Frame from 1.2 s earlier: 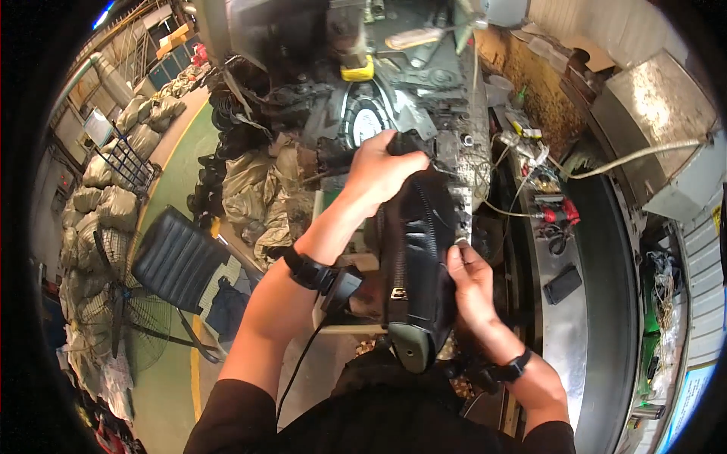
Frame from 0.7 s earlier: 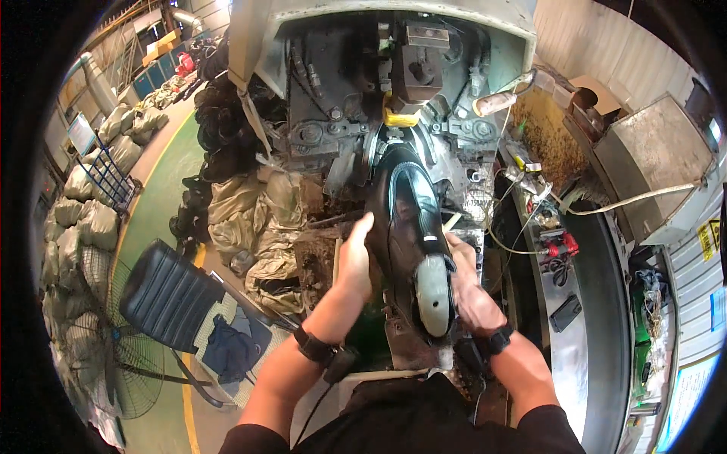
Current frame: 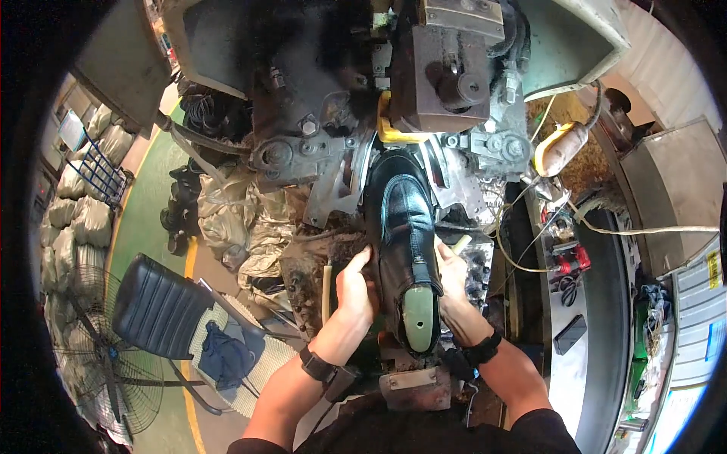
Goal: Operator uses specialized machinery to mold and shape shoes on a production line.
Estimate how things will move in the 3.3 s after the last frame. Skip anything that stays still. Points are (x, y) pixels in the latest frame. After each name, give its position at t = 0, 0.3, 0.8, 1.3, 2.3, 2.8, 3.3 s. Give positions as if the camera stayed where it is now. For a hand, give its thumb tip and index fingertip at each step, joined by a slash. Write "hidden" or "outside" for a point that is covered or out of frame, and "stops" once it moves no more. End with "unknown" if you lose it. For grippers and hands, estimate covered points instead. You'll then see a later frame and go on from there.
black leather shoe on a green last: (407, 247) (408, 249) (405, 246) (402, 249) (404, 248) (404, 248) (393, 230)
left hand: (366, 249)/(385, 248) (368, 247)/(385, 247) (366, 245)/(381, 240) (363, 241)/(376, 241) (309, 313)/(308, 316) (350, 282)/(337, 257) (428, 295)/(382, 247)
right hand: (429, 241)/(421, 234) (432, 238)/(422, 233) (426, 235)/(421, 227) (434, 233)/(424, 228) (470, 290)/(484, 277) (475, 279)/(479, 257) (456, 292)/(457, 278)

